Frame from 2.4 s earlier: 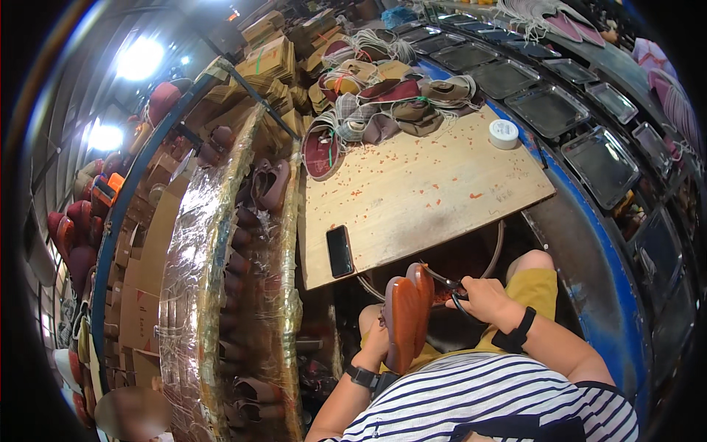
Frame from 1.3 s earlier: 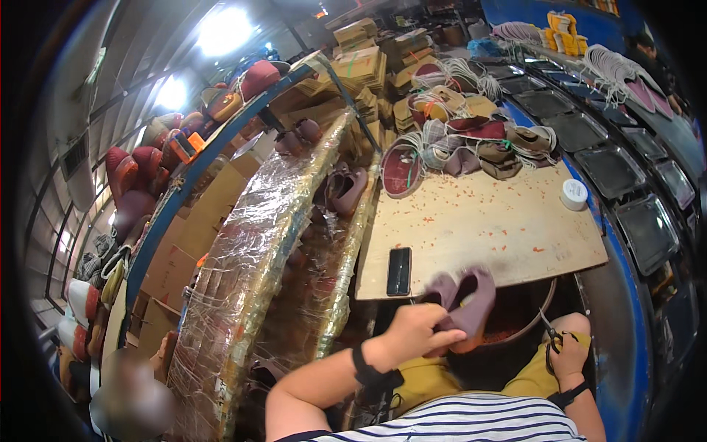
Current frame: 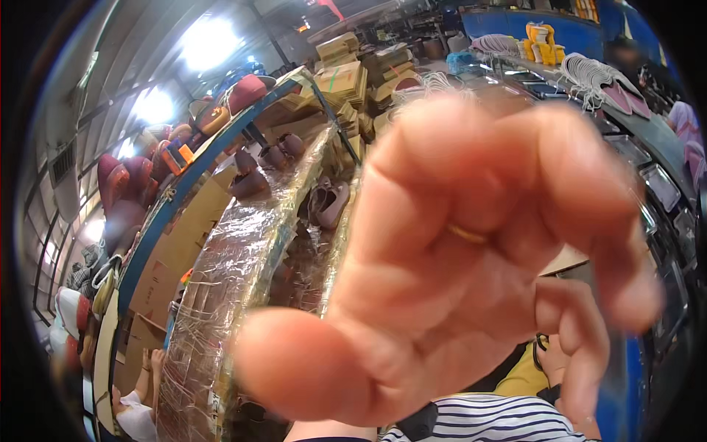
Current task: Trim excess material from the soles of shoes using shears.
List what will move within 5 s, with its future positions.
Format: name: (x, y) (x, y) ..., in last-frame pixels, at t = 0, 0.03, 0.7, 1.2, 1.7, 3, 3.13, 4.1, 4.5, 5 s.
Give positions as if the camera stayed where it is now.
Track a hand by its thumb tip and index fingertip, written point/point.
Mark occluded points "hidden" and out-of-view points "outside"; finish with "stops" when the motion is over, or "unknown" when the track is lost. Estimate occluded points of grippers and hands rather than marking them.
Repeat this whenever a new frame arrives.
black-handled shears: (539, 345) (539, 348) (534, 331) (507, 327) (532, 330) (549, 330) (586, 335) hidden (552, 335) (479, 362)
pair of tan flats with orange soles: hidden hidden hidden hidden hidden hidden hidden hidden (637, 284) (489, 317)
left hand: (463, 135)/(551, 90) (556, 144)/(603, 110) unknown
right hand: (536, 342)/(548, 333) (538, 343)/(550, 335) (534, 343)/(546, 338) (530, 341)/(536, 339) (535, 343)/(545, 340) (548, 344)/(557, 339) (588, 347)/(594, 341) unknown

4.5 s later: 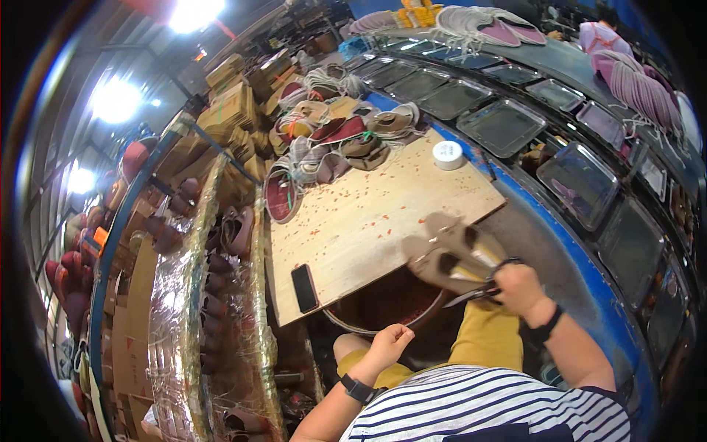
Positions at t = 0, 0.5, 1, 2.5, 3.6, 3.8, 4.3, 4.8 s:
black-handled shears: (484, 290) (416, 336) (430, 306) (418, 344) (484, 282) (483, 284) (478, 285) (477, 288)
pair of tan flats with orange soles: (453, 254) (358, 304) (357, 313) (332, 325) (257, 341) (228, 366) hidden hidden
left hand: (412, 333)/(410, 337) (383, 317)/(382, 319) (366, 317)/(372, 320) (344, 327)/(356, 326) (340, 359)/(322, 365) (246, 371)/(238, 378) (234, 367)/(230, 366) (382, 342)/(381, 324)
right hand: (492, 293)/(499, 284) (430, 337)/(426, 328) (430, 327)/(446, 306) (419, 360)/(436, 343) (484, 290)/(494, 282) (485, 292)/(495, 283) (481, 297)/(493, 288) (483, 300)/(490, 291)

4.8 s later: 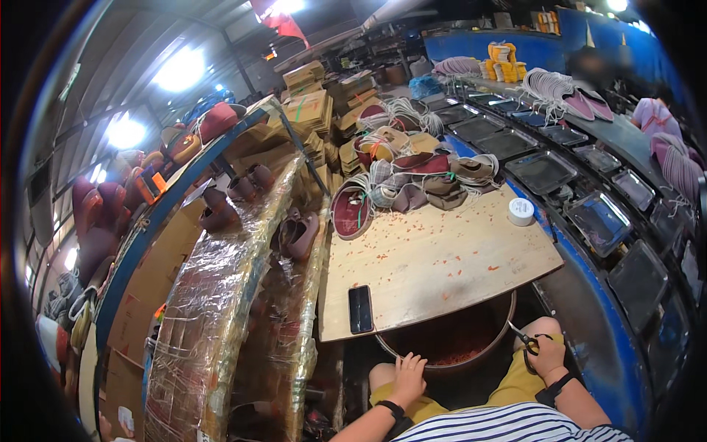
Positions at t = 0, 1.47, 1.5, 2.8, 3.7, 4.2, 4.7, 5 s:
black-handled shears: (525, 338) (515, 322) (515, 322) (510, 321) (503, 343) (509, 341) (515, 340) (515, 340)
left hand: (421, 377)/(425, 360) (420, 366)/(420, 366) (420, 363)/(419, 366) (441, 344)/(441, 330) (428, 353)/(420, 357) (424, 357)/(415, 362) (427, 353)/(414, 355) (423, 352)/(411, 355)
right hand: (528, 349)/(536, 342) (516, 332)/(523, 326) (516, 332)/(524, 326) (514, 332)/(523, 327) (506, 355)/(515, 347) (512, 351)/(519, 346) (517, 351)/(526, 346) (518, 352)/(528, 345)

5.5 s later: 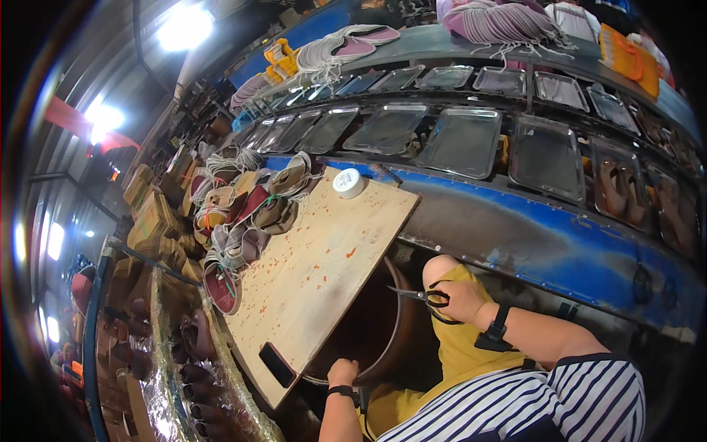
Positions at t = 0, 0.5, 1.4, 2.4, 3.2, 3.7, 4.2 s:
black-handled shears: (423, 296) (582, 189) (615, 183) (376, 380) (375, 362) (383, 358) (392, 377)
pair of tan flats with orange soles: (620, 190) (620, 190) (595, 178) (345, 347) (352, 386) (365, 398) (320, 396)
left hand: (357, 362)/(353, 370) (353, 360)/(352, 368) (354, 358)/(355, 365) (359, 377)/(355, 374) (351, 391)/(351, 381) (353, 404)/(359, 395) (313, 395)/(326, 380)
right hand: (436, 305)/(436, 291) (588, 193)/(586, 182) (612, 194)/(614, 181) (383, 370)/(377, 365) (379, 379)/(384, 356) (388, 375)/(402, 356) (405, 390)/(408, 366)

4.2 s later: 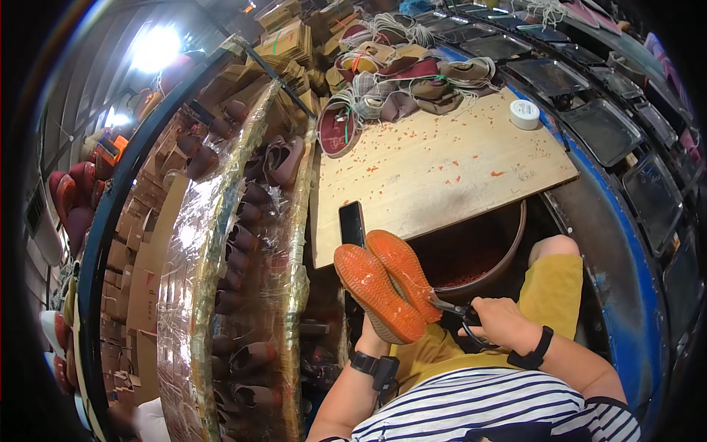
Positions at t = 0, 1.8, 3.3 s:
black-handled shears: (460, 312) (494, 279) (594, 105)
pair of tan flats with orange soles: (387, 285) (252, 429) hidden
left hand: (382, 281)/(404, 274) (271, 431)/(266, 437) (374, 402)/(373, 398)
right hand: (462, 332)/(479, 312) (491, 290)/(503, 289) (617, 159)/(617, 149)

